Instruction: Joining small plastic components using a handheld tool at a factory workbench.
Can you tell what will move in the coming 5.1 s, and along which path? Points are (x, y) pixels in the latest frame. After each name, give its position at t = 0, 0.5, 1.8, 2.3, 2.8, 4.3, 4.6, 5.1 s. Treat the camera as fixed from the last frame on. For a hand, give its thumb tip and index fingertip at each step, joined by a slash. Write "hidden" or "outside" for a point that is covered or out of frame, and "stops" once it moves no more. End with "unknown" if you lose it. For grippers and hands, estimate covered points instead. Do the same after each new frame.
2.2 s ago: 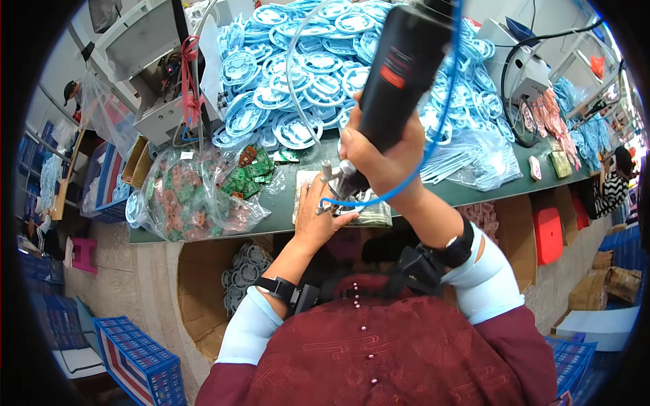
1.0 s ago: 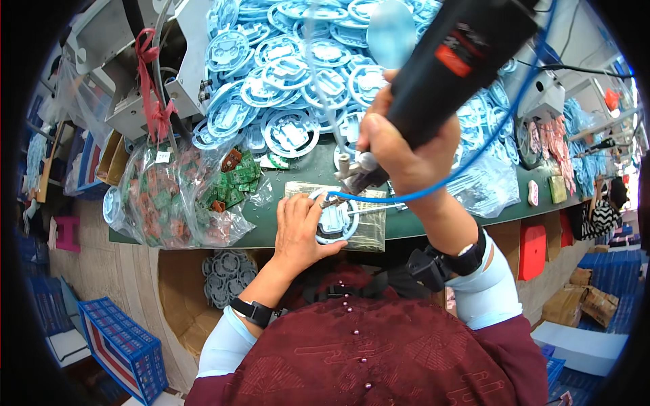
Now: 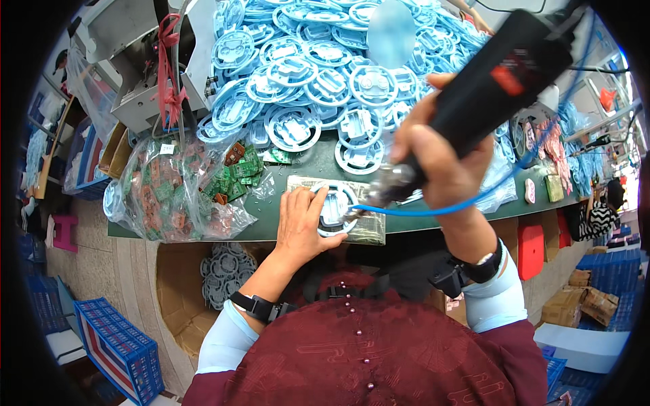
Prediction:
black electric screwdriver: (472, 107) (496, 111) (461, 95) (501, 109) (484, 125) (500, 91) (490, 74) (474, 52)
light blue toy steering wheel with antenna: (333, 208) (334, 209) (331, 202) (337, 209) (337, 204) (333, 203) (319, 217) (332, 222)
left hand: (339, 234)/(326, 187) (343, 239)/(336, 186) (354, 227)/(360, 214) (344, 227)/(340, 212) (347, 232)/(338, 198) (333, 224)/(323, 181) (314, 236)/(306, 204) (320, 240)/(322, 212)
right hand: (412, 130)/(422, 77) (450, 117)/(458, 65) (401, 122)/(416, 79) (457, 110)/(460, 48) (419, 142)/(433, 80) (463, 98)/(478, 72) (464, 116)/(485, 84) (346, 243)/(361, 234)

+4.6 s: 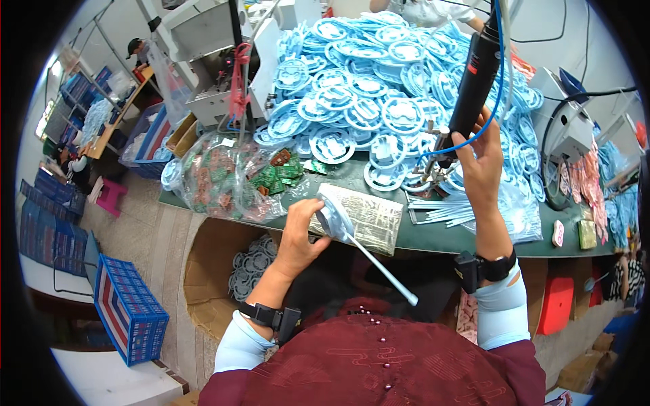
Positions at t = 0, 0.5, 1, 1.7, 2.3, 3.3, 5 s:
black electric screwdriver: (471, 93) (455, 78) stops
light blue toy steering wheel with antenna: (334, 218) (343, 221) (343, 201) (351, 190) (318, 221) hidden hidden
light blue plastic wheel shell: (332, 144) (332, 144) (332, 144) (332, 144) (332, 144) (363, 212) (376, 212)
small brown circuit board: hidden hidden hidden hidden hidden (310, 184) (325, 208)
left hand: (329, 236)/(324, 203) (333, 239)/(334, 210) (339, 215)/(334, 195) (325, 182)/(355, 207) (297, 237)/(300, 221) (306, 191)/(303, 184) (327, 216)/(324, 207)
right hand: (456, 135)/(476, 106) (349, 239)/(366, 236) (367, 225)/(368, 209) (373, 206)/(379, 202) (346, 226)/(347, 221) (386, 235)/(376, 219) (371, 244)/(374, 224)

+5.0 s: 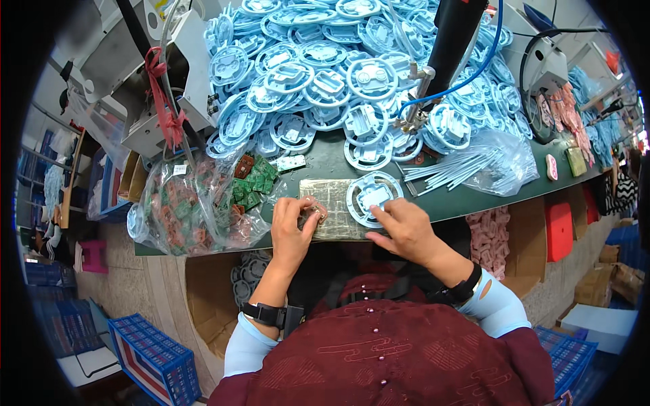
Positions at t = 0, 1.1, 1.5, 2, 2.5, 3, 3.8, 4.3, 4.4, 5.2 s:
light blue plastic wheel shell: (375, 199) (354, 208) stops
small brown circuit board: (313, 207) (350, 208) stops
thin light blue plastic rod: hidden hidden hidden hidden (401, 190) (391, 204) (390, 203) (391, 204) (391, 204) (405, 203)
left hand: (318, 215)/(311, 206) (345, 211)/(349, 202) (346, 214)/(350, 203) (342, 225)/(349, 202) (362, 235)/(349, 202) stops
right hand: (375, 233)/(374, 210) (378, 228)/(369, 215) (393, 220)/(387, 206) (456, 186)/(457, 187) (428, 197)/(430, 192) (411, 206)/(411, 202) (409, 206)/(407, 201) (407, 207)/(405, 200) (406, 207)/(404, 200) (453, 130)/(456, 113)

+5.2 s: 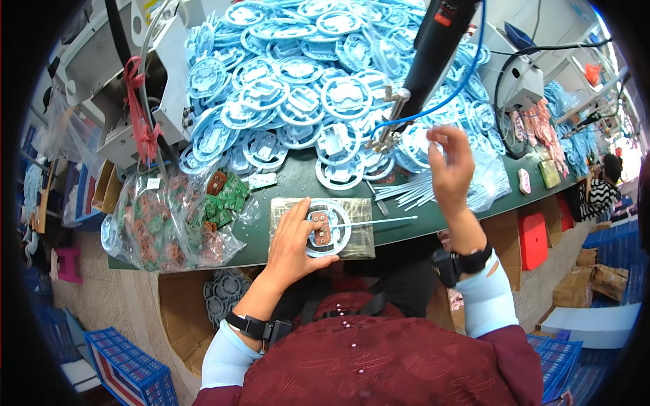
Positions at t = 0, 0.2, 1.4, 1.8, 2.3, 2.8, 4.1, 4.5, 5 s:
black electric screwdriver: (435, 49) (430, 47) (429, 95) (429, 70) (394, 76) (377, 76) (398, 118) (421, 109) (418, 109)
right hand: (425, 150)/(429, 133) (406, 99)/(404, 69) (347, 146)/(358, 102) (361, 90)/(360, 37) (326, 105)/(337, 56) (322, 104)/(332, 67) (324, 173)/(327, 114) (345, 154)/(358, 91) (350, 146)/(360, 96)

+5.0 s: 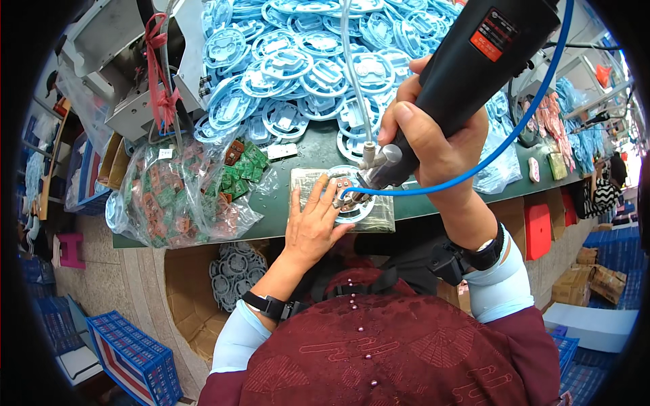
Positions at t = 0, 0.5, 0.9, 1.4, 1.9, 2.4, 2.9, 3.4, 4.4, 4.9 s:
black electric screwdriver: (459, 81) (527, 62) (478, 53) (469, 28) stops
light blue plastic wheel cover: hidden hidden hidden hidden (331, 196) (348, 203) (372, 179) (358, 176) (347, 193) (348, 193)
left hand: (349, 226)/(340, 205) (348, 229)/(342, 196) (345, 221)/(342, 197) (254, 101)/(248, 91) (321, 158)/(327, 167) (351, 182)/(354, 173) (358, 196)/(349, 182) (338, 188)/(342, 185) (323, 191)/(332, 185) (325, 193)/(331, 187)
right hand: (397, 109)/(407, 63) (461, 83)/(464, 33) (438, 84)/(451, 62) (438, 148)/(455, 117) (348, 225)/(325, 148) (355, 244)/(348, 163) (357, 218)/(385, 141) (345, 212)/(375, 138) (349, 230)/(345, 162) (348, 230)/(346, 163)

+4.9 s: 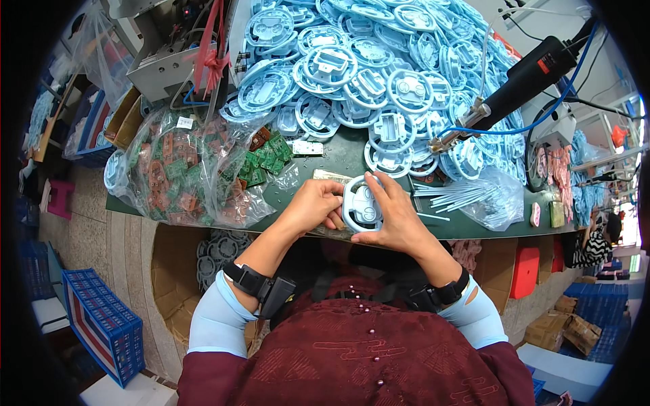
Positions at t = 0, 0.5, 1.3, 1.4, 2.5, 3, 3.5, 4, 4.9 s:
black electric screwdriver: (524, 81) (524, 81) (514, 82) (510, 83) (528, 92) (447, 77) (505, 76) (444, 83) (501, 108)
left hand: (341, 198)/(347, 194) (352, 198)/(347, 197) (335, 232)/(345, 207) (339, 232)/(348, 203) (352, 234)/(338, 181) (352, 232)/(339, 188) (356, 232)/(335, 179) (354, 230)/(331, 177) (350, 238)/(352, 188)
right hand: (357, 240)/(369, 174) (350, 240)/(368, 178) (476, 87)/(490, 61) (471, 87)/(484, 55) (479, 86)/(483, 42) (386, 98)/(402, 69) (441, 72)/(457, 25) (373, 103)/(397, 63) (444, 108)/(467, 87)

